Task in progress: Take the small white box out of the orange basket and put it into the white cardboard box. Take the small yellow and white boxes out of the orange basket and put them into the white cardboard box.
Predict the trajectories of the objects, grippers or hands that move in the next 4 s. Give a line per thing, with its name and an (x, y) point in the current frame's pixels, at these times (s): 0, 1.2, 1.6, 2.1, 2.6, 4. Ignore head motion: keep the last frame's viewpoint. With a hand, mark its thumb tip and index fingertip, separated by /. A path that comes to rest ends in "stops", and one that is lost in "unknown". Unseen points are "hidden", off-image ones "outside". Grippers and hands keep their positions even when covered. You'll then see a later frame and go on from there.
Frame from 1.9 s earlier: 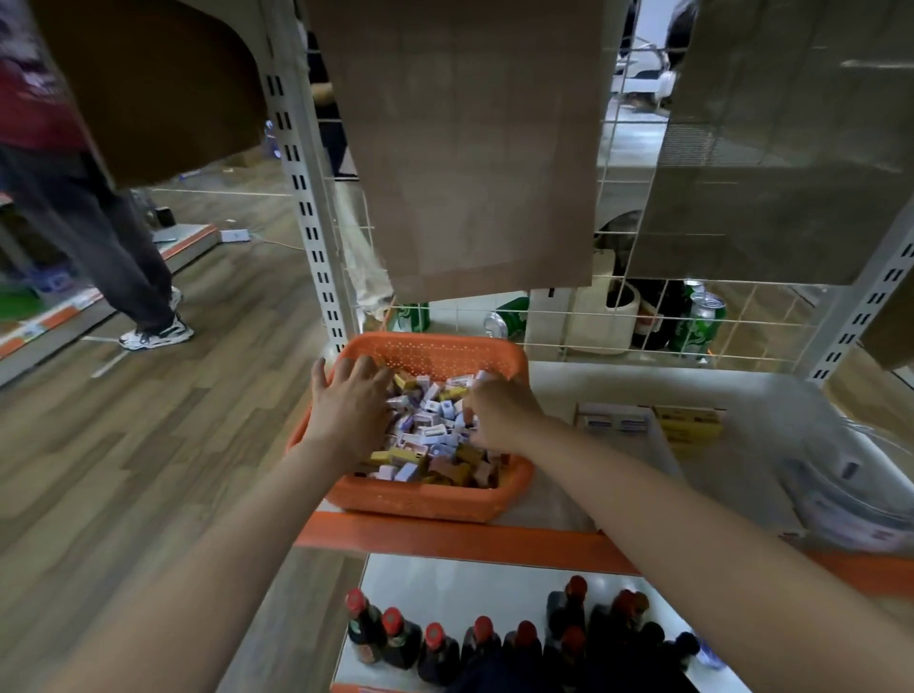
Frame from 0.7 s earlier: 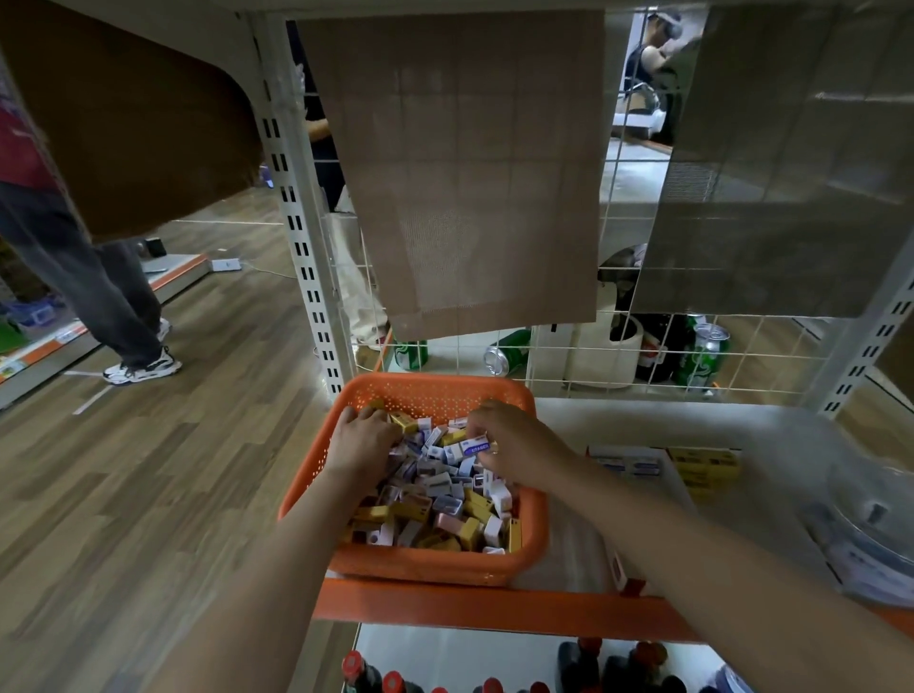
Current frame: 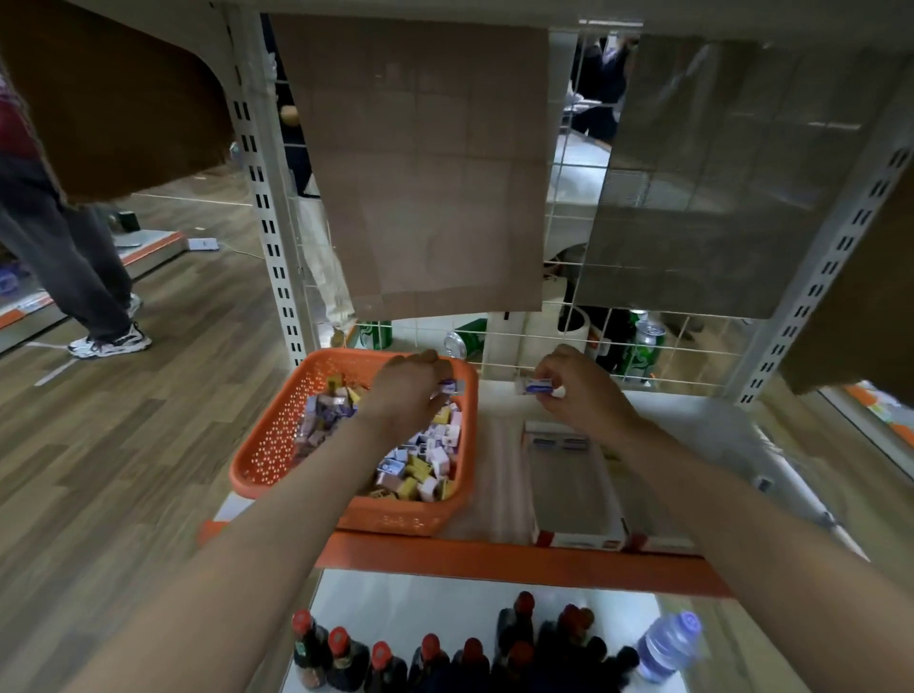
small white and blue box: (538, 387) (545, 432) (545, 436) stops
small white and blue box: (448, 387) (510, 411) (511, 411) (546, 394) (586, 430) hidden
left hand: (446, 384)/(453, 369) (513, 403)/(516, 389) (514, 406)/(518, 376) (533, 414)/(528, 370) (528, 454)/(529, 441) (501, 379)/(501, 355)
right hand: (538, 395)/(538, 383) (543, 433)/(545, 430) (534, 427)/(537, 402) (546, 402)/(555, 391) (579, 434)/(588, 426) (536, 390)/(533, 383)

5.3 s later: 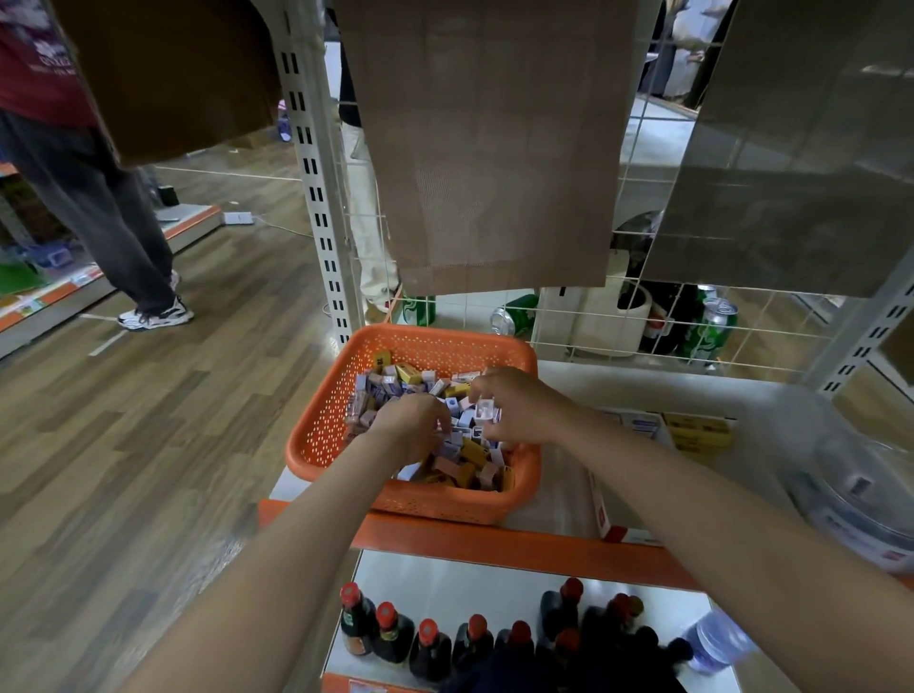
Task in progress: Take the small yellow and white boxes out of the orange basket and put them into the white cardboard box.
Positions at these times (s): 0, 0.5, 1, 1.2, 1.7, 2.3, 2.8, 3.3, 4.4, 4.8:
small white box with dark label: (487, 412) (503, 407) (539, 387) (577, 385) (807, 421) hidden hidden hidden hidden hidden
small white box with blue label: hidden hidden (474, 395) (514, 391) (687, 427) (797, 452) (829, 443) hidden hidden hidden
left hand: (439, 434)/(446, 427) (444, 416)/(444, 421) (475, 398)/(477, 397) (519, 395)/(524, 384) (690, 434)/(695, 422) (810, 460)/(811, 421) (800, 451)/(805, 405) (711, 438)/(719, 406) (404, 402)/(410, 386) (388, 400)/(402, 383)
right hand: (480, 425)/(468, 398) (495, 421)/(481, 397) (525, 406)/(518, 378) (566, 407)/(566, 376) (778, 441)/(794, 416) (843, 480)/(854, 452) (829, 467)/(834, 450) (897, 464)/(903, 453) (498, 411)/(471, 399) (494, 422)/(476, 426)

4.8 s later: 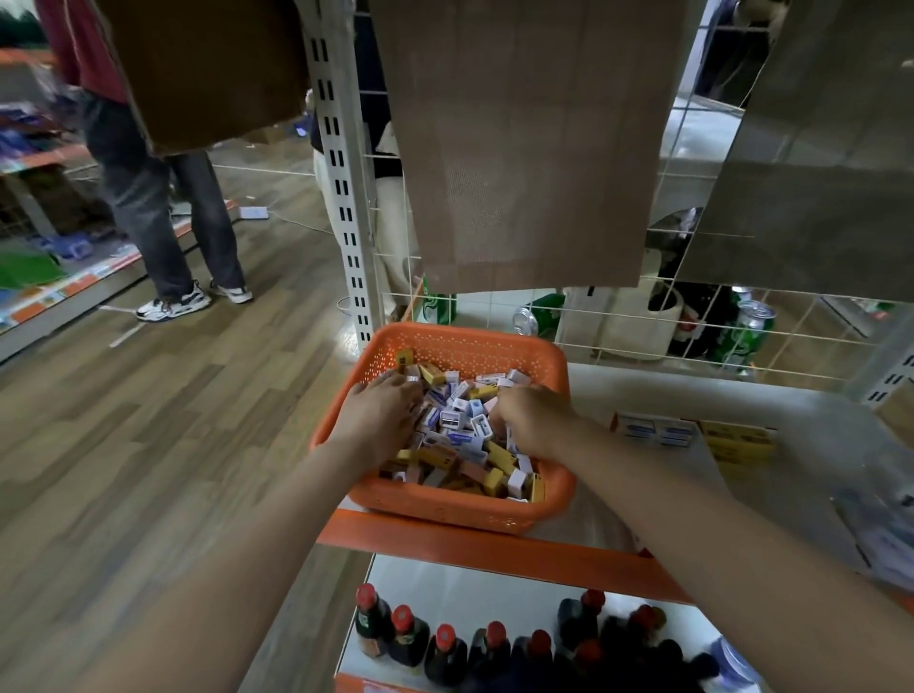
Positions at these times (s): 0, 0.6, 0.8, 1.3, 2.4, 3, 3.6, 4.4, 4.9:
small white and blue box: hidden (501, 393) (507, 385) (535, 373) (684, 424) (648, 443) hidden hidden hidden
small white and blue box: hidden hidden hidden (471, 389) (628, 426) (620, 419) (632, 422) (647, 441) (637, 440)
left hand: (413, 402)/(427, 384) (433, 408)/(423, 404) (424, 397)/(422, 386) (470, 387)/(469, 365) (630, 418)/(631, 402) (620, 413)/(620, 400) (629, 416)/(645, 359) (618, 470)/(619, 471) unknown
right hand: (521, 426)/(502, 430) (506, 398)/(499, 387) (513, 390)/(509, 374) (543, 381)/(534, 362) (682, 433)/(685, 418) (645, 440)/(636, 437) (640, 428)/(635, 396) (655, 441)/(652, 430) (649, 438)/(644, 441)

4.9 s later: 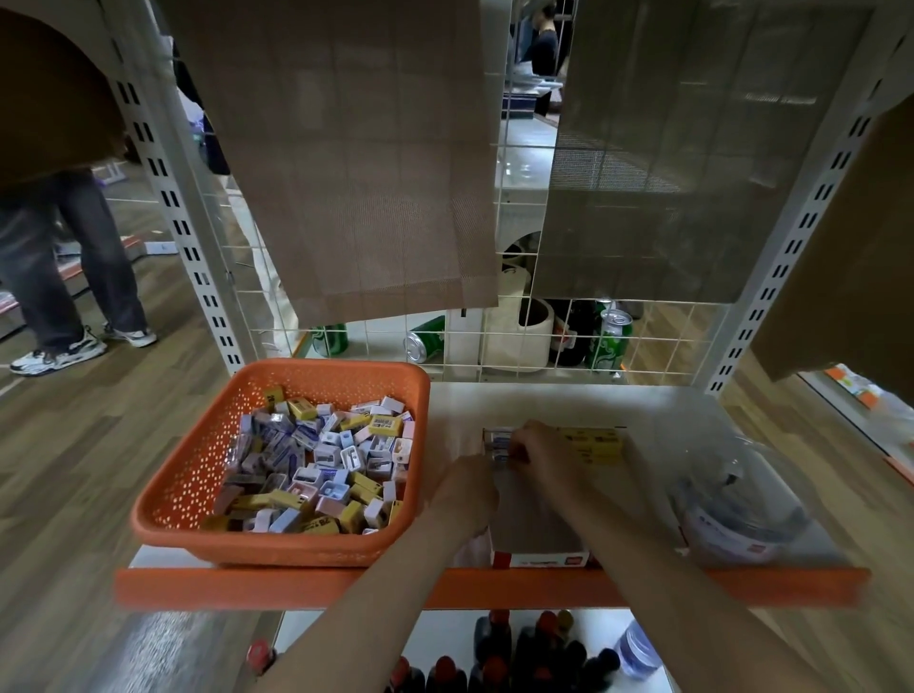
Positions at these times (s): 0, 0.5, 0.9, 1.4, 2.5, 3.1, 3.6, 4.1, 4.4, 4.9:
small white box with dark label: hidden hidden hidden hidden (363, 433) (435, 396) (619, 422) (776, 459) hidden hidden
small white box with dark label: hidden hidden hidden hidden hidden (371, 425) (507, 423) (593, 439) (630, 443) hidden
right hand: (512, 450)/(509, 454) (501, 456)/(509, 449) (428, 407)/(424, 397) (371, 448)/(333, 440) (371, 430)/(358, 416) (432, 398)/(423, 378) (617, 424)/(612, 401) (760, 460)/(742, 427) (785, 440)/(765, 416) (839, 464)/(809, 440)

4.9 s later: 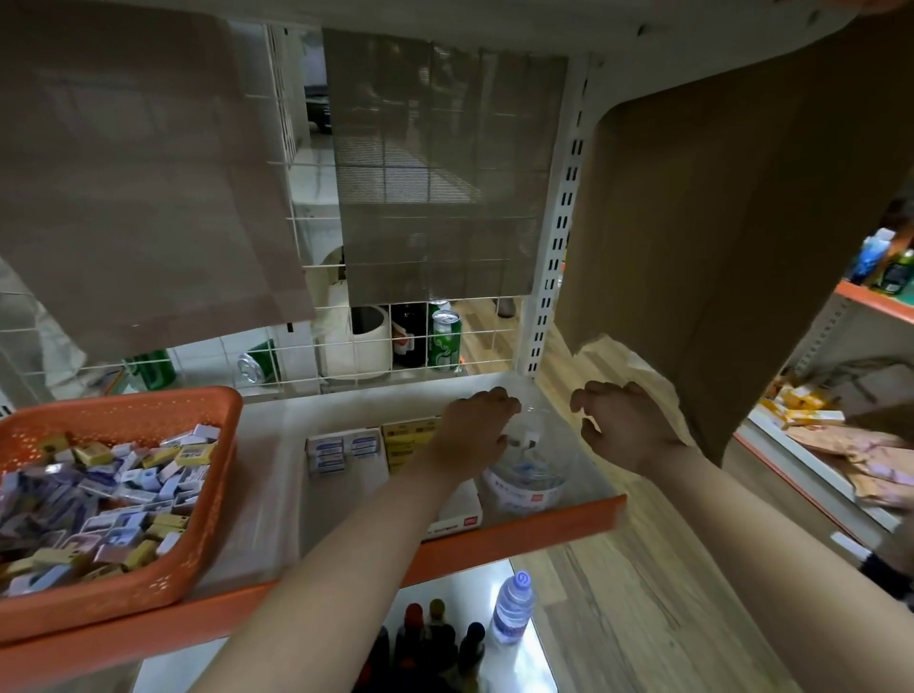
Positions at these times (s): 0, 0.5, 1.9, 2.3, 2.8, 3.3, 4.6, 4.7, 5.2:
small yellow box: hidden hidden hidden hidden (157, 460) (149, 456) (316, 429) (346, 433) (431, 428)
small white box with dark label: hidden hidden hidden hidden hidden hidden (233, 444) (259, 443) (357, 442)
left hand: (509, 428)/(518, 402) (470, 423)/(468, 398) (64, 503)/(92, 489) (73, 510)/(99, 487) (100, 512)/(116, 502) (99, 500)/(98, 517) (235, 445)/(244, 429) (263, 442)/(273, 422) (361, 434)/(363, 413)
right hand: (585, 415)/(568, 400) (556, 413)/(543, 399) (167, 483)/(171, 485) (160, 505)/(171, 499) (149, 470)/(129, 454) (146, 457)/(105, 461) (312, 448)/(309, 419) (341, 452)/(333, 427) (435, 439)/(429, 424)

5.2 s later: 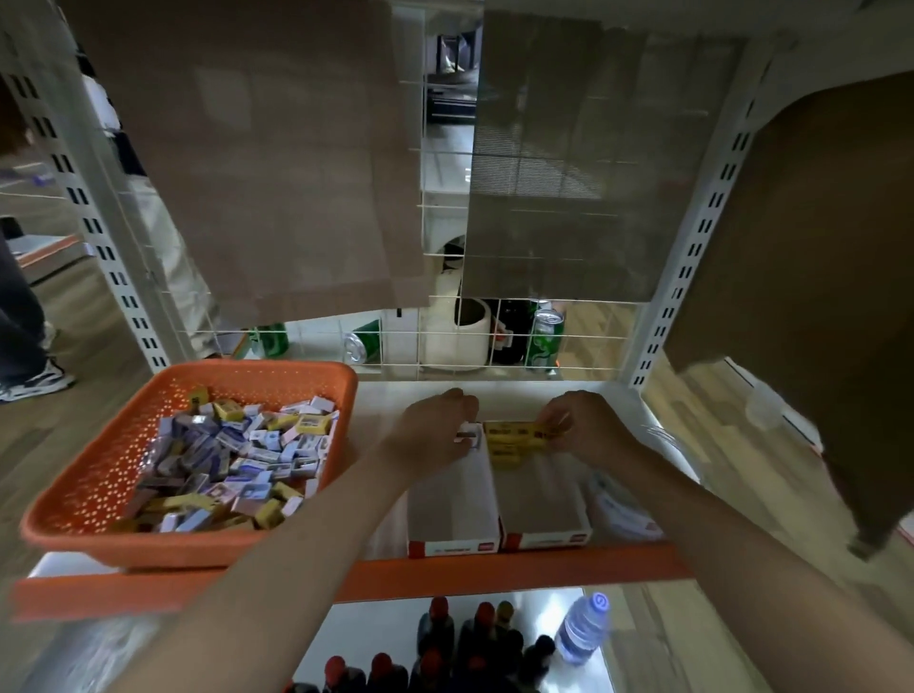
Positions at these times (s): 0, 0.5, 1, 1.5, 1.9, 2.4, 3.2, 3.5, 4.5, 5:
small yellow box: (537, 433) (501, 440) (497, 433) (504, 457) (504, 457) (504, 457) hidden hidden hidden hidden
small white box with dark label: (466, 437) (460, 435) (457, 434) (486, 430) (634, 443) hidden hidden hidden hidden hidden
left hand: (471, 429)/(473, 409) (464, 431)/(463, 413) (463, 431)/(462, 411) (475, 442)/(480, 400) (477, 448)/(485, 418) (488, 445)/(492, 428) (234, 424)/(243, 406) (198, 438)/(213, 418) (223, 502)/(213, 481) (244, 440)/(231, 451)
right hand: (542, 445)/(536, 429) (511, 446)/(498, 438) (485, 444)/(483, 425) (501, 446)/(497, 428) (638, 458)/(634, 442) (609, 445)/(603, 428) (291, 434)/(282, 420) (281, 451)/(260, 444) (285, 449)/(272, 443) (281, 439)/(268, 414)

